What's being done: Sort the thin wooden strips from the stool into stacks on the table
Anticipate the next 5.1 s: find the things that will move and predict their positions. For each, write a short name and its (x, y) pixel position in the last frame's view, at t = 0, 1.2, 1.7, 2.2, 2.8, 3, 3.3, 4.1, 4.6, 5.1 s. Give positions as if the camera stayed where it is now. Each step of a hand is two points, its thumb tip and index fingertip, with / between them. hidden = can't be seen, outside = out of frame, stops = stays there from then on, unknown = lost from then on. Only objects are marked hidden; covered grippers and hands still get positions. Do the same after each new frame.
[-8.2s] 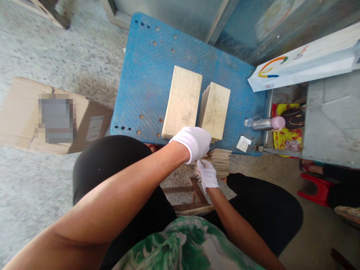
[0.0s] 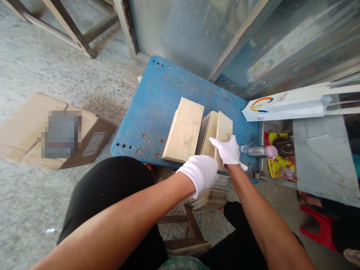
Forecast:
thin pale wooden strip: hidden hidden hidden hidden hidden (199, 188) (206, 184) (222, 171) (229, 156) (226, 145)
right hand: (211, 140)/(227, 135) (227, 156)/(231, 154) (203, 182)/(203, 177) (197, 188)/(197, 177) (195, 195)/(194, 189) (190, 196)/(188, 191) (200, 188)/(198, 188) (252, 149)/(230, 149) (239, 145)/(229, 148) (254, 142)/(245, 145)

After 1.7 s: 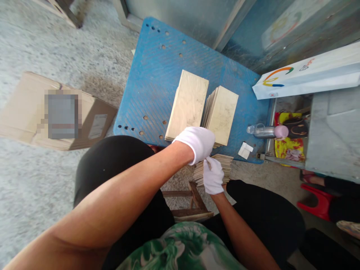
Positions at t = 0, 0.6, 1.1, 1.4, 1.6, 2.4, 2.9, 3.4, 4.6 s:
thin pale wooden strip: hidden hidden hidden (202, 167) (209, 163) (225, 151) (233, 136) (229, 124) (229, 119)
left hand: (209, 149)/(204, 147) (210, 151)/(205, 147) (212, 154)/(206, 150) (213, 153)/(208, 151) (214, 165)/(207, 157) (237, 126)/(232, 132) (243, 121)/(237, 123) (223, 116)/(224, 116) (228, 116)/(217, 112)
right hand: (206, 162)/(206, 158) (200, 167)/(201, 157) (198, 173)/(198, 168) (193, 174)/(192, 170) (203, 167)/(201, 167) (262, 126)/(236, 128) (246, 123)/(234, 128) (264, 119)/(252, 123) (278, 125)/(264, 130)

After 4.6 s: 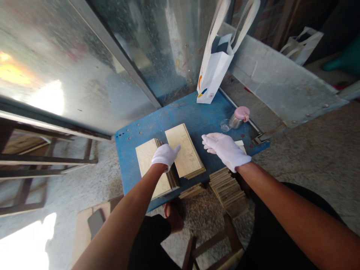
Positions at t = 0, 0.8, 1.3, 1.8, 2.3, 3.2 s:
left hand: (182, 148)/(174, 152) (194, 143)/(173, 140) (201, 187)/(182, 173) (196, 208)/(190, 190) stops
right hand: (201, 136)/(202, 143) (209, 131)/(211, 141) (208, 135)/(213, 145) (207, 142)/(216, 152) (204, 145)/(212, 154) (204, 147)/(210, 156)

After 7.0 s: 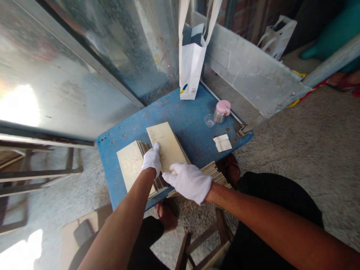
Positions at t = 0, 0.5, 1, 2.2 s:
left hand: (158, 146)/(162, 148) (169, 150)/(154, 150) (175, 157)/(154, 152) (183, 208)/(173, 194)
right hand: (162, 175)/(170, 178) (163, 178)/(171, 180) (172, 160)/(180, 161) (173, 164)/(181, 163)

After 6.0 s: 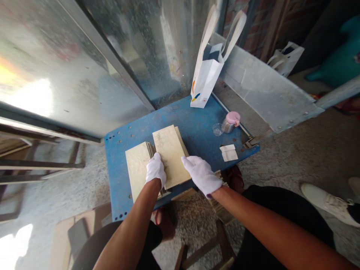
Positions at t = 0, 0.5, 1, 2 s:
thin pale wooden strip: (172, 156) (174, 152) (175, 153) (182, 155)
left hand: (158, 154)/(164, 156) (161, 150)/(167, 154) (166, 156)/(168, 161) (186, 197)/(181, 190)
right hand: (181, 157)/(184, 169) (177, 162)/(179, 172) (181, 156)/(185, 169) (191, 140)/(192, 155)

